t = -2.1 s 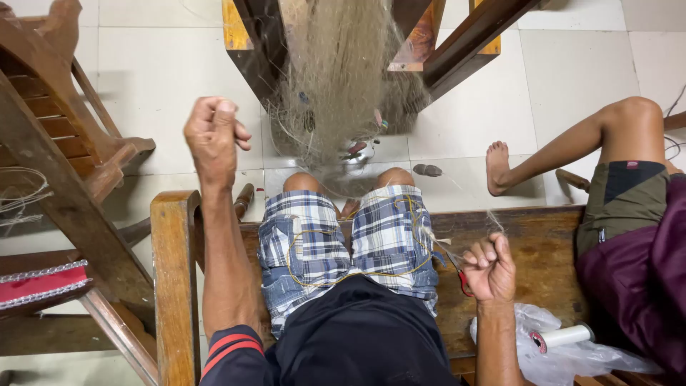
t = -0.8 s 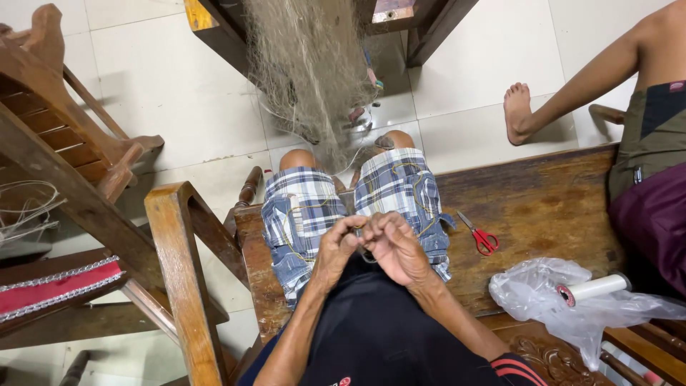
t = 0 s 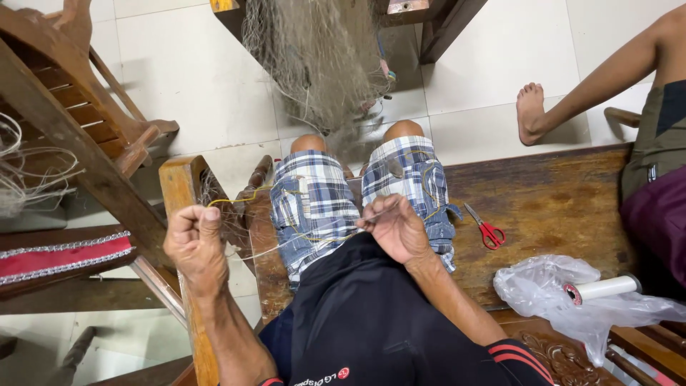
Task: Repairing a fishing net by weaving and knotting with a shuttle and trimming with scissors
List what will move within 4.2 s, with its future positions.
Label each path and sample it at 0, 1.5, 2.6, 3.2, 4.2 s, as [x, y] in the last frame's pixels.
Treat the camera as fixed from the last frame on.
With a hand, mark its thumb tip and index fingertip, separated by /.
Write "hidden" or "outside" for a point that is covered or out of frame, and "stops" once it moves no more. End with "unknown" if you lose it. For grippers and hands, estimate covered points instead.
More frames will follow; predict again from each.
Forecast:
silver-grey net shuttle: [375, 218] [476, 142] [476, 172] [483, 194] [437, 214]
yellow twine with white tuft: [257, 195] [329, 233] [323, 239] [305, 250] [320, 246]
left hand: [211, 205]/[209, 214] [236, 182]/[235, 187] [217, 182]/[223, 183] [135, 212]/[142, 214] [135, 191]/[146, 200]
right hand: [402, 196]/[388, 204] [493, 117]/[493, 119] [496, 144]/[491, 141] [536, 153]/[523, 139] [471, 186]/[465, 176]

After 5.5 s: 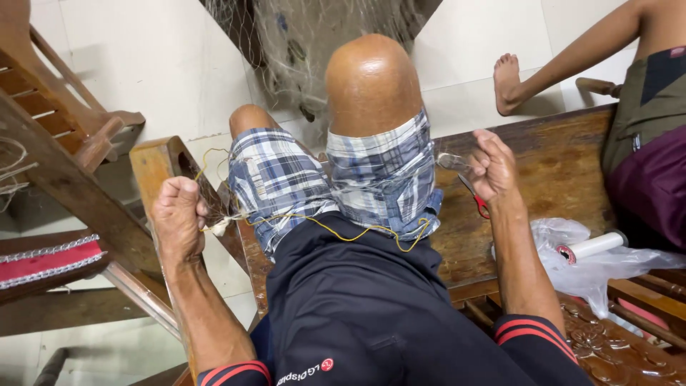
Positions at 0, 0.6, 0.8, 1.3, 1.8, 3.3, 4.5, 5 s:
left hand: [189, 178]/[190, 187] [205, 169]/[206, 167] [215, 167]/[214, 164] [257, 147]/[249, 141] [323, 167]/[339, 174] [275, 168]/[289, 155] [253, 168]/[274, 156] [240, 169]/[259, 160]
right hand: [478, 135]/[476, 129] [481, 131]/[485, 118] [492, 130]/[487, 119] [464, 141]/[453, 149] [465, 148]/[474, 137] [442, 137]/[461, 102] unknown

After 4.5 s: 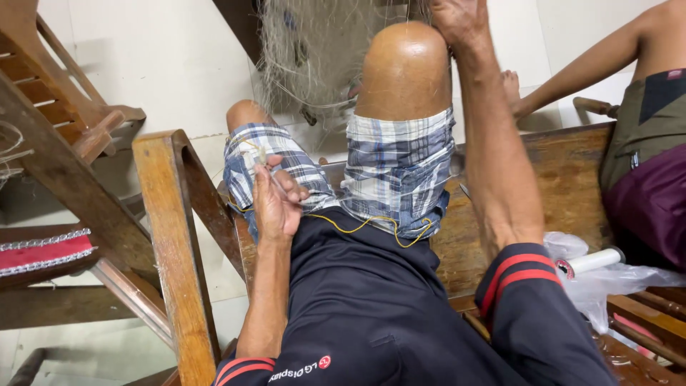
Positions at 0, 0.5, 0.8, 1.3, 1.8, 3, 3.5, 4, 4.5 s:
yellow twine with white tuft: [332, 224] [338, 225] [343, 222] [341, 221] [336, 215] [345, 213] [341, 214] [342, 213] [349, 212]
left hand: [256, 166]/[278, 155] [243, 167]/[262, 159] [246, 167]/[264, 159] [262, 168]/[269, 164] [263, 173]/[270, 169] [267, 178]/[270, 174] [261, 180]/[280, 183] [239, 174]/[257, 175] [233, 176]/[248, 178]

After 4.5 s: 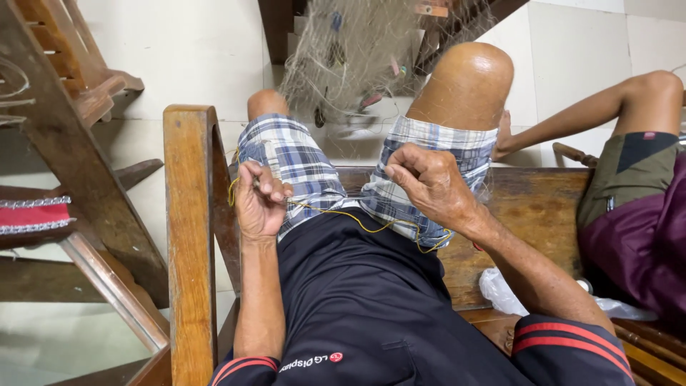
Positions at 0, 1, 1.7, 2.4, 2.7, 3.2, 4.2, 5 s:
silver-grey net shuttle: [483, 193] [483, 193] [483, 193] [500, 162] [500, 146] hidden hidden hidden
yellow twine with white tuft: [354, 219] [351, 220] [349, 219] [343, 219] [335, 222] [342, 220] [354, 214] [355, 214]
left hand: [241, 167]/[257, 171] [246, 164]/[260, 169] [244, 162]/[261, 162] [250, 160]/[265, 163] [256, 164]/[271, 169] [253, 164]/[268, 166] [310, 173]/[316, 175] [278, 159]/[286, 162]
right hand: [387, 167]/[391, 172] [531, 59]/[480, 57] [510, 98]/[501, 121] [560, 71]/[556, 98] [559, 55]/[562, 83] [462, 98]/[455, 104] [393, 170]/[393, 171] [453, 149]/[453, 158]

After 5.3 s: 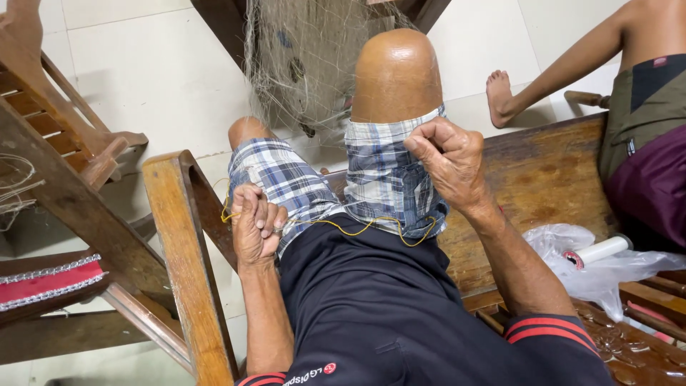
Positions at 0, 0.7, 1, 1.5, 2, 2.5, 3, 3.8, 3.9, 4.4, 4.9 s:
left hand: [247, 190]/[257, 191] [239, 193]/[248, 195] [252, 194]/[260, 193] [273, 197]/[283, 195] [289, 194]/[297, 190] [284, 191]/[293, 191] [299, 173]/[307, 174] [274, 181]/[285, 179] [272, 175]/[283, 174] [293, 168]/[300, 167] [303, 169]/[310, 169]
right hand: [407, 135]/[410, 142] [415, 133]/[419, 140] [443, 121]/[442, 135] [491, 108]/[481, 118] [503, 84]/[493, 90] [495, 97]/[486, 105] [468, 87]/[468, 100] [544, 39]/[537, 53] [540, 33]/[537, 47] [511, 62]/[506, 75] [468, 85]/[466, 97]

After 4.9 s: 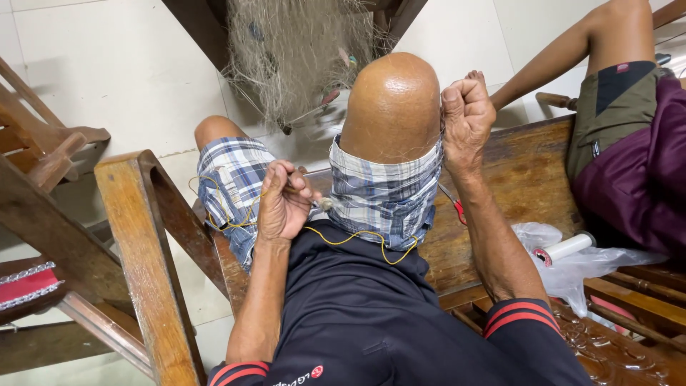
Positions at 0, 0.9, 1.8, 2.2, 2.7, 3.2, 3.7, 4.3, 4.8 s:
red-handled scissors: [456, 205] [456, 205] [461, 204] [453, 205] [490, 144] [483, 158] [440, 216] [373, 216] [367, 207]
left hand: [281, 170]/[290, 169] [244, 185]/[301, 162] [311, 222]/[307, 199] [360, 158]/[354, 130] [386, 150]/[370, 125] [363, 136]/[360, 139] [357, 138]/[361, 139] [361, 134]/[366, 133] [363, 135]/[369, 129]
right hand: [450, 86]/[448, 98] [481, 109]/[479, 97] [458, 213]/[470, 198] [441, 212]/[450, 209] [483, 152]/[484, 127] [485, 178]/[467, 139] [436, 233]/[409, 194] [366, 247]/[353, 216] [374, 233]/[349, 209]

